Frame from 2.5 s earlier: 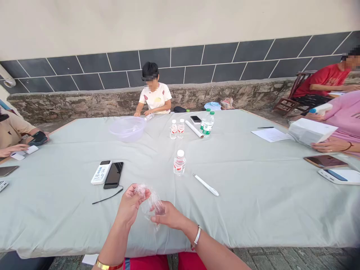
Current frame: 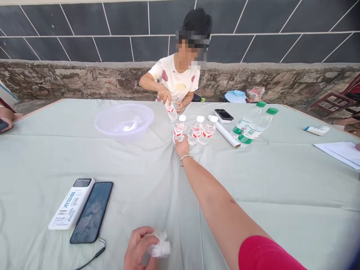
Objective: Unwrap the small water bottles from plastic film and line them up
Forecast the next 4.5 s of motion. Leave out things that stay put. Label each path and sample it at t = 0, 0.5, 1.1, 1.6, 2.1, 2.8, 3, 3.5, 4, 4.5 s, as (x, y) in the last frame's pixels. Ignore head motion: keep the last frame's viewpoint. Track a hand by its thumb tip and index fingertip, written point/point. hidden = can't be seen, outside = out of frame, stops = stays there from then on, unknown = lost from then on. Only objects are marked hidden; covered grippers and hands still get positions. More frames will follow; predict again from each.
small red-label water bottle: (170, 110) (170, 110) (170, 110) (170, 110) (164, 124) (180, 186) (189, 224) (189, 263) (180, 251) (184, 261)
clear plastic film: (160, 245) (128, 147) (166, 89) (166, 89) (166, 89) (166, 89) (166, 89) hidden hidden hidden
clear plastic film: (170, 110) (170, 110) (170, 110) (170, 110) (164, 122) (180, 184) (189, 222) (189, 264) (180, 253) (184, 263)
white pen-shaped cutter: (247, 236) (247, 236) (247, 236) (247, 236) (247, 236) (247, 236) (247, 236) (247, 236) (225, 227) (197, 215)
left hand: (149, 246)/(155, 240) (128, 149)/(127, 144) (150, 179)/(150, 183) (155, 229)/(157, 238) (156, 233)/(157, 238) (156, 228)/(157, 231) (156, 226)/(157, 230) (176, 244)/(174, 237) (170, 242)/(171, 235) (169, 245)/(171, 243)
right hand: (176, 139)/(185, 135) (178, 185)/(172, 174) (177, 183)/(172, 178) (175, 176)/(170, 171) (158, 132)/(169, 127) (175, 199)/(178, 186) (185, 232)/(184, 217) unknown

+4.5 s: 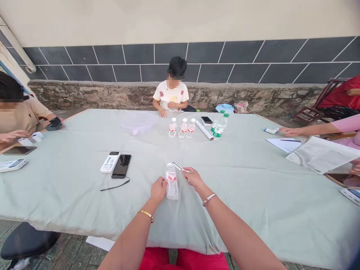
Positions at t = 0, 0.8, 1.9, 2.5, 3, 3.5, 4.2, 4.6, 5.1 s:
clear plastic film: (172, 182) (172, 184) (166, 183) (166, 183) (169, 187) (171, 188) (169, 191) (168, 194) (171, 193)
white pen-shaped cutter: (181, 169) (203, 189) (215, 187) stops
left hand: (165, 180)/(166, 182) (166, 178)/(164, 178) (163, 180)/(162, 188) (160, 181)/(160, 190) (158, 182)/(160, 189) (165, 181)/(162, 188) (165, 204)/(160, 212) (160, 212)/(156, 219) (163, 193)/(162, 192)
right hand: (182, 170)/(183, 171) (206, 195)/(203, 195) (173, 169)/(175, 174) (174, 173)/(174, 177) (170, 182)/(173, 177) (172, 183)/(173, 178) (173, 183)/(174, 179) (175, 184)/(175, 178) (181, 185)/(179, 180)

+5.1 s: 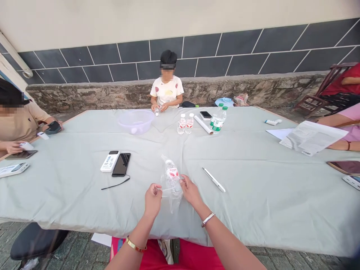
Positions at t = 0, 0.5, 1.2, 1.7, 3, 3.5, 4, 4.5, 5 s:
small red-label water bottle: (173, 178) (174, 177) (175, 178) (174, 178) (187, 176) (187, 160) stops
clear plastic film: (172, 187) (185, 180) (174, 183) (178, 190) (160, 186) (159, 178) (162, 187) (164, 183) (151, 182)
left hand: (163, 188)/(162, 187) (203, 205)/(206, 195) (162, 179)/(164, 182) (162, 173)/(159, 173) (148, 192)/(149, 178) (137, 186)/(141, 186) (159, 170)/(154, 169) (165, 179)/(162, 178) (154, 177)/(149, 174)
right hand: (181, 179)/(179, 175) (192, 178)/(189, 169) (172, 171)/(169, 167) (186, 163)/(182, 158) (186, 176)/(184, 170) (184, 167)/(189, 157) unknown

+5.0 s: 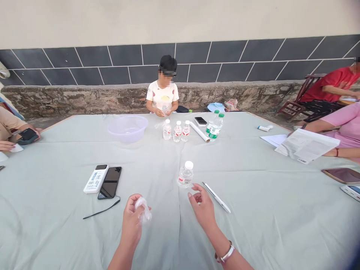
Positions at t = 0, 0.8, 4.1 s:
small red-label water bottle: (167, 130) (167, 130) (165, 204)
small red-label water bottle: (186, 175) (175, 139) (178, 139)
clear plastic film: (167, 129) (167, 129) (165, 205)
left hand: (147, 203)/(141, 198) (143, 199)/(143, 200) (160, 206)/(161, 208)
right hand: (186, 196)/(187, 186) (172, 145)/(179, 143) (163, 221)/(175, 225)

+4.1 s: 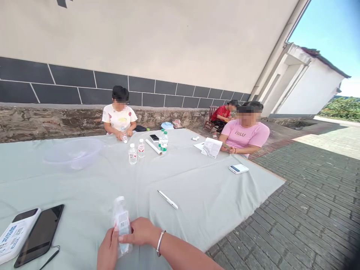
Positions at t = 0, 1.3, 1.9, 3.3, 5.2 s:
small red-label water bottle: (122, 224) (123, 224) (126, 219) (131, 219) (106, 228)
clear plastic film: (122, 224) (123, 225) (127, 221) (133, 229) (115, 248)
white pen-shaped cutter: (168, 200) (129, 204) (166, 195) stops
left hand: (116, 227)/(119, 229) (114, 223)/(117, 232) (122, 220)/(119, 227) (131, 247)/(125, 257) (100, 225)/(96, 239)
right hand: (120, 243)/(134, 240) (136, 205)/(133, 209) (170, 200)/(167, 193) (145, 226)/(146, 232) (110, 223)/(107, 217)

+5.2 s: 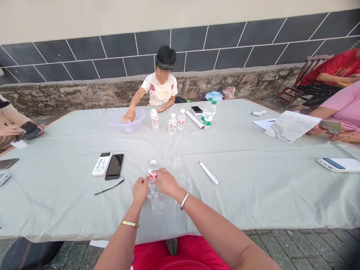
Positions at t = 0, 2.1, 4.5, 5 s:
small red-label water bottle: (153, 180) (180, 158) (176, 146) (171, 133)
clear plastic film: (159, 195) (156, 184) hidden hidden
left hand: (149, 177)/(146, 185) (136, 198)/(140, 198) unknown
right hand: (156, 178)/(154, 173) (175, 164)/(179, 153) (175, 155)/(176, 152) unknown

